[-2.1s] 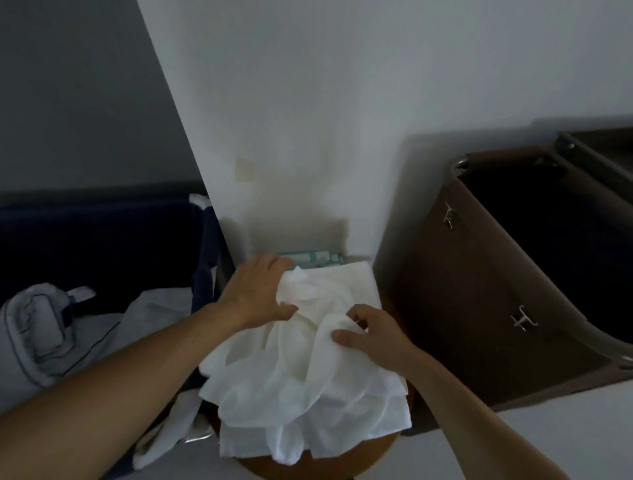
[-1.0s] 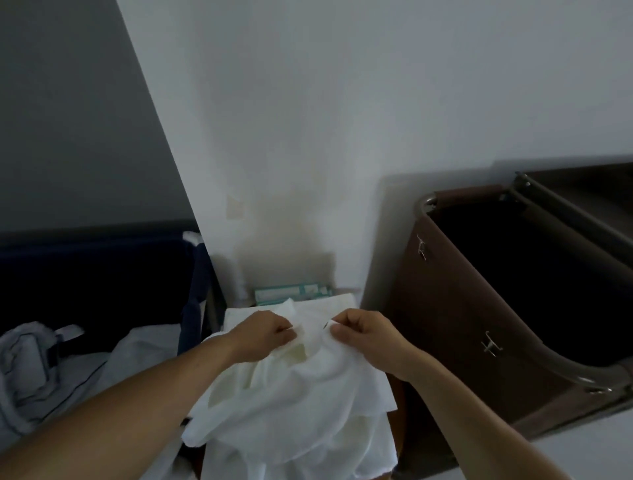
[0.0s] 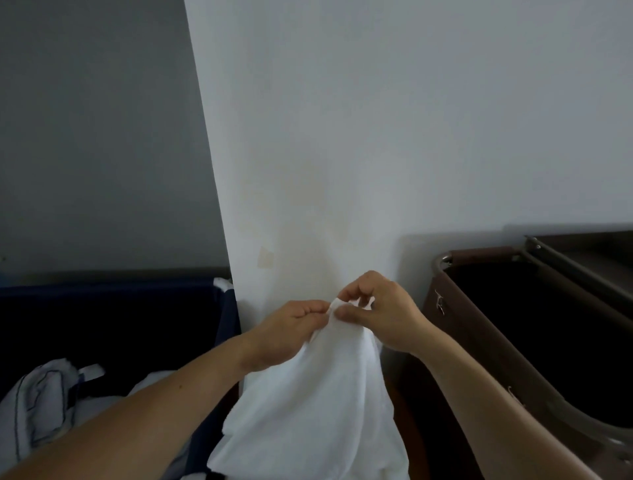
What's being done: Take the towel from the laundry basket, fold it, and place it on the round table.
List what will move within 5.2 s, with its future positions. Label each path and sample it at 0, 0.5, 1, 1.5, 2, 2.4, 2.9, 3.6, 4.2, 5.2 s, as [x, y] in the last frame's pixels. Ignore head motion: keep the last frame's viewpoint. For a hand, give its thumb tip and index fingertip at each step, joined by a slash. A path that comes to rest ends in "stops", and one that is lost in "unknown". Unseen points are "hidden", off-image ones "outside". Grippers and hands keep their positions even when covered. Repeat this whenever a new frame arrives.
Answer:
white towel: [316, 406] [339, 339] [343, 342] [344, 333] [344, 334] [359, 333] [363, 325] [344, 324] [315, 354] [344, 335]
left hand: [327, 312]/[342, 320] [289, 276]/[299, 286] [348, 243]/[350, 239] [340, 248]/[339, 251] [330, 258]/[313, 279] [332, 297]/[312, 312] [300, 294]/[300, 307] [264, 272]/[262, 242] [321, 243]/[316, 256] [267, 284]/[262, 290]
right hand: [333, 309]/[341, 302] [390, 165]/[395, 175] [355, 182]/[358, 188] [349, 166]/[352, 169] [363, 160]/[362, 165] [391, 139]/[391, 145] [442, 125]/[443, 137] [450, 133]/[450, 144] [331, 249]/[332, 238] [446, 166]/[453, 169]

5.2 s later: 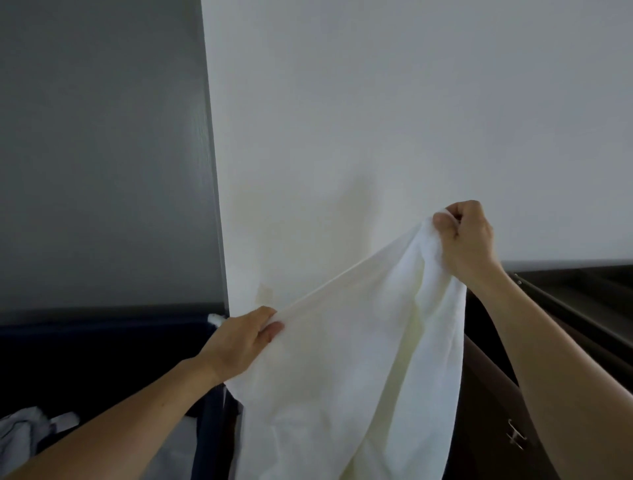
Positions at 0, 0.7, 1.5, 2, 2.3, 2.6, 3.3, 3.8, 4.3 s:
white towel: [356, 371] [346, 371] [335, 437] [339, 397] [339, 346] [358, 344] [318, 351] [269, 447] [267, 466]
left hand: [279, 321]/[273, 327] [245, 314]/[255, 321] [320, 313]/[341, 326] [329, 286]/[340, 287] [344, 200]/[360, 209] [372, 202]/[379, 207] [246, 161]/[245, 165] [233, 211]/[239, 215] [245, 211]/[244, 227]
right hand: [441, 214]/[447, 216] [448, 241]/[449, 247] [329, 318]/[329, 325] [376, 301]/[363, 285] [376, 278]/[359, 267] [382, 276]/[345, 253] [419, 331]/[423, 312] [361, 450]/[355, 415] outside

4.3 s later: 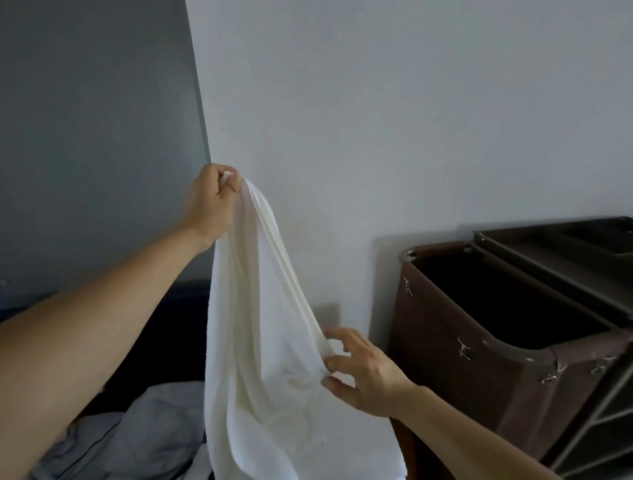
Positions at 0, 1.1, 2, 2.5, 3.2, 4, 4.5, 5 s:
white towel: [262, 351] [286, 250] [304, 256] [316, 265] [315, 190] outside [321, 438] [325, 425]
left hand: [235, 175]/[235, 186] [155, 86]/[159, 88] [164, 87]/[171, 85] [187, 131]/[194, 130] [186, 47]/[188, 45] [161, 431]/[167, 420] [225, 358]/[225, 354] [270, 377]/[262, 384]
right hand: [322, 375]/[325, 372] [393, 96]/[395, 96] [437, 58]/[437, 68] [412, 113]/[414, 119] [414, 57]/[416, 64] [449, 387]/[448, 393] [411, 346]/[417, 358] [372, 369]/[375, 370]

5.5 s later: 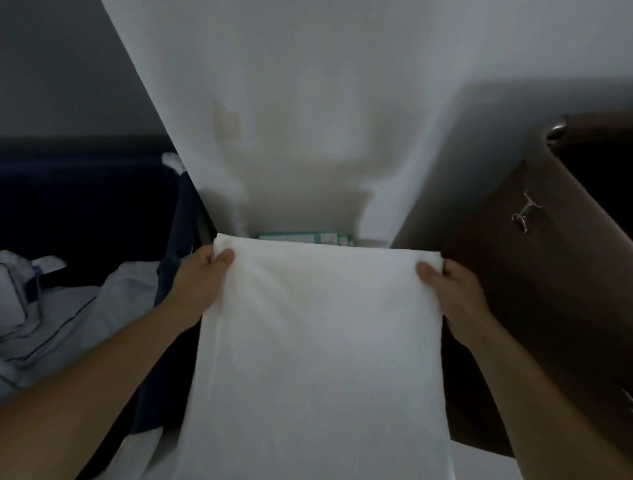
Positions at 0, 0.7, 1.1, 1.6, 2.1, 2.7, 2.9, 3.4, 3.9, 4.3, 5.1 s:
white towel: [321, 361] [321, 377] [314, 381] [313, 384] [313, 387] [313, 363] [313, 271] [302, 364] [304, 374] [304, 378] [309, 364]
left hand: [228, 250]/[228, 258] [270, 381]/[261, 333] [225, 440]/[192, 395] [202, 457]/[191, 459] [193, 472]/[192, 478] [211, 367]/[201, 359] [163, 229]/[159, 222] [186, 404]/[184, 395] [185, 449]/[194, 448] [214, 454]/[180, 415] [284, 427]/[261, 367]
right hand: [418, 268]/[416, 270] [380, 350]/[418, 320] [397, 439]/[442, 423] [420, 464]/[439, 472] outside [419, 389]/[429, 389] [453, 251]/[457, 246] [411, 398]/[418, 388] [416, 414]/[423, 402] [403, 434]/[431, 404] [334, 435]/[354, 378]

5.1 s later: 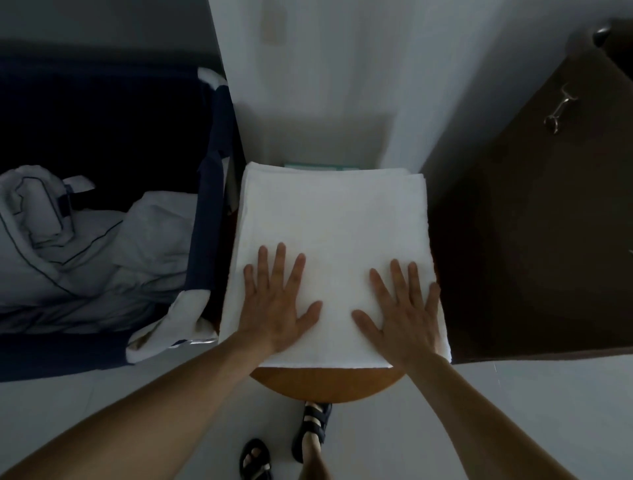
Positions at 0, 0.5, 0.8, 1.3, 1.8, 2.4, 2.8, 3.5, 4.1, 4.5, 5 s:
white towel: [156, 240] [156, 240] [156, 240] [156, 240] [156, 240] [156, 240] [154, 221] [18, 88] hidden [332, 184] [360, 257]
left hand: [317, 301]/[295, 254] [317, 282]/[296, 241] [308, 268]/[291, 231] [176, 205]/[150, 171] [66, 206]/[62, 197] [124, 232]/[116, 220] [124, 227]/[106, 199] [47, 74]/[21, 29] unknown
right hand: [360, 310]/[379, 269] [358, 303]/[376, 263] [360, 280]/[377, 245] [230, 198]/[247, 156] [108, 218]/[120, 181] [161, 245]/[175, 206] [153, 221]/[163, 221] outside/[13, 3] unknown

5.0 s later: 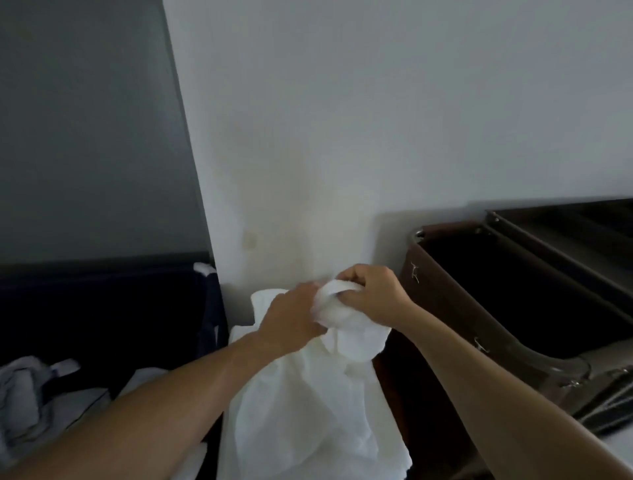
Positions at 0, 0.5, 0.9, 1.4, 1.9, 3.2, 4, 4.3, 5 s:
white towel: [312, 381] [315, 340] [338, 350] [327, 346] [312, 344] [280, 388] [307, 380] stops
left hand: [332, 324]/[322, 286] [305, 249]/[314, 250] [312, 261]/[316, 254] [303, 278]/[298, 276] [270, 261]/[279, 263] outside/[298, 460] [308, 309]/[306, 317] [317, 300]/[303, 312] [313, 302]/[300, 283]
right hand: [340, 293]/[336, 283] [359, 239]/[369, 233] [335, 233]/[341, 233] [337, 231]/[334, 222] [347, 241]/[353, 222] [303, 365]/[308, 362] [317, 297]/[323, 299] [315, 289]/[318, 289] [320, 301]/[324, 288]

